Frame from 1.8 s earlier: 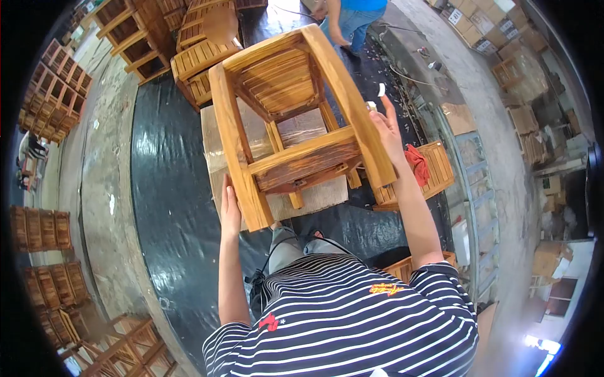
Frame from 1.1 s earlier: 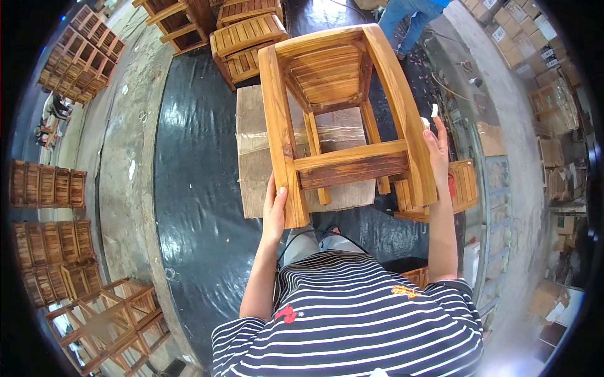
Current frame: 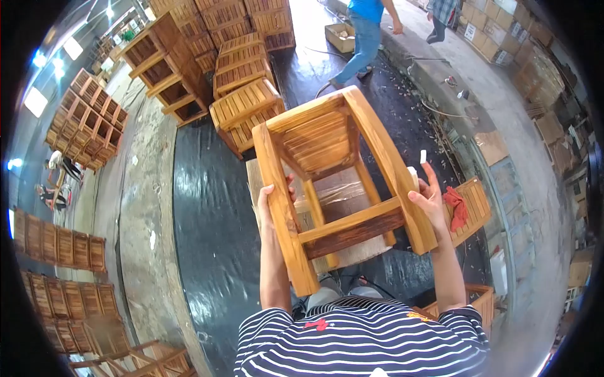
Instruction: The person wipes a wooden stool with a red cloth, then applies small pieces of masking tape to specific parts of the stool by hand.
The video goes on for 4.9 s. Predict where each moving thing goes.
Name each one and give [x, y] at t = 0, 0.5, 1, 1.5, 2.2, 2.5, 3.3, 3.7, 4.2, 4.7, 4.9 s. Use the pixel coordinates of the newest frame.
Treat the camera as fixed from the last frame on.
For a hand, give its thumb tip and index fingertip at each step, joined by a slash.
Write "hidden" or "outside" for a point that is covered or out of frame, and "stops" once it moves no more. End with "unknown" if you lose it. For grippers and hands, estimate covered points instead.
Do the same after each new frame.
wooden slatted stool: [338, 184] [321, 194] [330, 199] [342, 194] [333, 198] [325, 212] [319, 219] stops
roll of masking tape: [413, 178] [384, 198] [374, 171] hidden hidden hidden [418, 260] [417, 281] [413, 266] [403, 230] [404, 230]
small piece of masking tape: [423, 156] [392, 179] [372, 139] [414, 140] [413, 146] [406, 167] [419, 242] [415, 267] [426, 261] [407, 253] [399, 250]
left hand: [270, 186]/[285, 174] [265, 177]/[271, 171] [361, 154]/[339, 147] [245, 292]/[247, 290] [274, 221]/[274, 231] [264, 224]/[266, 230] [277, 300]/[272, 298] [373, 267]/[376, 250] [360, 267]/[358, 249] [369, 282]/[364, 266] [378, 270]/[376, 250]
right hand: [411, 192]/[422, 163] [383, 200]/[391, 184] [368, 165]/[374, 144] [409, 150]/[415, 145] [413, 151]/[414, 147] [408, 166]/[403, 168] [424, 241]/[420, 243] [418, 267]/[417, 269] [413, 264]/[412, 265] [377, 243]/[384, 241] [378, 243]/[387, 240]

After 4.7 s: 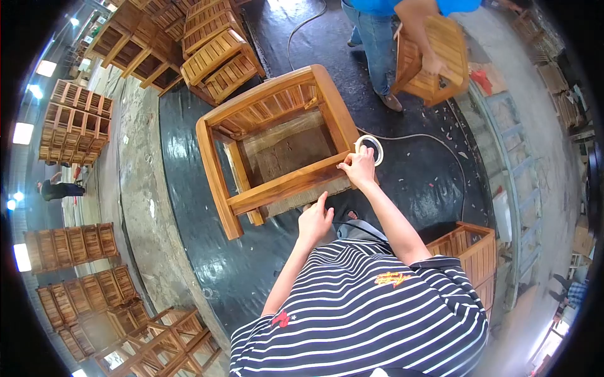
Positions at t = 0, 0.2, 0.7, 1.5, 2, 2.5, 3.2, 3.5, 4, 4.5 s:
wooden slatted stool: [280, 149] [280, 149] [280, 149] [280, 149] [280, 149] [279, 149] [225, 153] [217, 142] [270, 127] [291, 125]
roll of masking tape: [369, 150] [370, 150] [370, 152] [359, 157] [365, 161] [371, 119] [321, 119] [264, 99] [346, 97] [369, 95]
small piece of masking tape: [376, 177] [367, 173] [343, 164] [342, 166] [341, 167] [341, 165] [295, 167] [297, 154] hidden hidden
left hand: [332, 210]/[324, 191] [342, 196]/[336, 173] [341, 194]/[334, 165] [343, 188]/[337, 165] [330, 187]/[323, 167] [214, 171]/[220, 172] [152, 162]/[164, 159] [175, 134]/[187, 122] [210, 232]/[210, 220] [225, 186]/[220, 172]
right hand: [340, 166]/[348, 164] [341, 167]/[352, 163] [347, 163]/[357, 160] [347, 176]/[347, 169] [347, 173]/[352, 170] [338, 127]/[357, 113] [301, 130]/[310, 122] [235, 114]/[245, 123] [316, 96]/[323, 103] [337, 99]/[351, 97]

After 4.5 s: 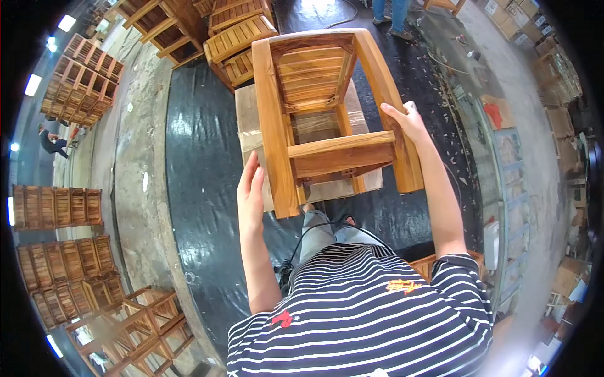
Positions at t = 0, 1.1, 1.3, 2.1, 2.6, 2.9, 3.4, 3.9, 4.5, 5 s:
wooden slatted stool: [332, 121] [334, 150] [334, 149] [332, 137] [330, 122] [329, 117] [330, 130] stops
roll of masking tape: [410, 109] [426, 160] [428, 161] [417, 125] [410, 110] [410, 105] [421, 157] [362, 217] [342, 228] [341, 213]
left hand: [262, 168]/[254, 153] [304, 206]/[270, 187] [303, 208]/[271, 192] [292, 154]/[270, 147] [298, 185]/[262, 159] [280, 220]/[262, 207] [293, 237]/[276, 231] [353, 228]/[349, 219] [338, 240]/[335, 240] [294, 206]/[287, 202]
right hand: [382, 106]/[389, 108] [396, 175]/[408, 161] [398, 176]/[407, 162] [384, 128]/[394, 119] [376, 109]/[393, 105] [377, 104]/[390, 100] [425, 146]/[420, 141] [362, 232]/[354, 210] [345, 220]/[341, 217] [337, 209]/[331, 209]

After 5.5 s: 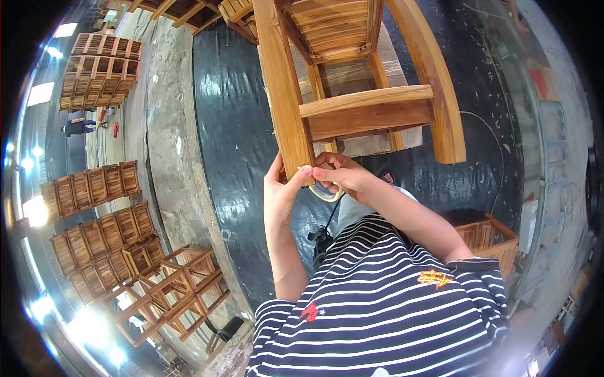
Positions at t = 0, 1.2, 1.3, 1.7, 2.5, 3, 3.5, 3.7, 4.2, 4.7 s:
wooden slatted stool: [354, 80] [354, 80] [354, 80] [354, 80] [354, 80] [354, 80] [354, 80] [354, 80] [354, 80] [381, 51]
roll of masking tape: [327, 188] [347, 164] [345, 161] [332, 155] [332, 178] [333, 172] [327, 170] [332, 168] [514, 182] [488, 89]
small piece of masking tape: [307, 170] [322, 181] [318, 177] [311, 175] [312, 175] [315, 172] [314, 171] [314, 170] [316, 175] [371, 174]
left hand: [311, 168]/[296, 146] [313, 178]/[307, 176] [311, 173]/[306, 172] [305, 171]/[299, 172] [302, 173]/[298, 173] [313, 170]/[299, 147] [311, 166]/[307, 152] [305, 163]/[305, 153] [262, 151]/[269, 142] [329, 58]/[319, 50]
right hand: [311, 168]/[311, 167] [330, 176]/[325, 172] [325, 180]/[324, 176] [315, 173]/[317, 175] [319, 169]/[323, 171] [321, 164]/[323, 159] [314, 168]/[312, 159] [318, 170]/[318, 158] [538, 195]/[540, 185] [470, 94]/[477, 68]

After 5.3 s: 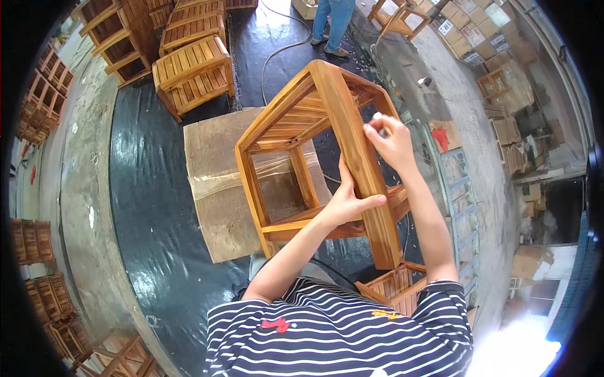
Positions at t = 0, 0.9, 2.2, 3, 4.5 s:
wooden slatted stool: [326, 160] [332, 164] [307, 154] [254, 128] [258, 158]
roll of masking tape: [381, 130] [362, 161] hidden hidden [374, 149]
small piece of masking tape: [335, 278] [361, 281] hidden hidden hidden
left hand: [385, 197]/[347, 147] [326, 221]/[304, 168] [194, 152]/[207, 152] [147, 169]/[156, 163] [350, 179]/[341, 149]
right hand: [365, 128]/[372, 129] [331, 211]/[342, 172] [390, 125]/[389, 109] [334, 124]/[335, 115] [365, 150]/[364, 145]

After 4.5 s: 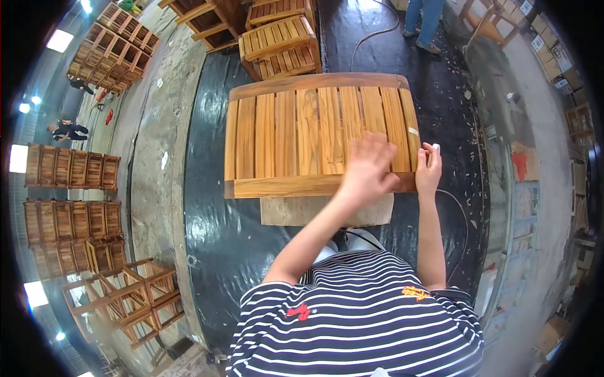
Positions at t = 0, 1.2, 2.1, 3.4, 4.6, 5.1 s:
wooden slatted stool: [321, 137] [319, 174] [323, 215] [308, 207] [320, 233] [322, 248]
left hand: [396, 176]/[393, 143] [245, 220]/[244, 210] [226, 180]/[224, 183] [238, 203]/[218, 182] [230, 228]/[229, 219] [234, 284]/[247, 269]
right hand: [422, 150]/[424, 145] [431, 191]/[420, 191] [432, 235]/[421, 229] [459, 169]/[454, 164] [443, 211]/[442, 198] [415, 289]/[425, 263]

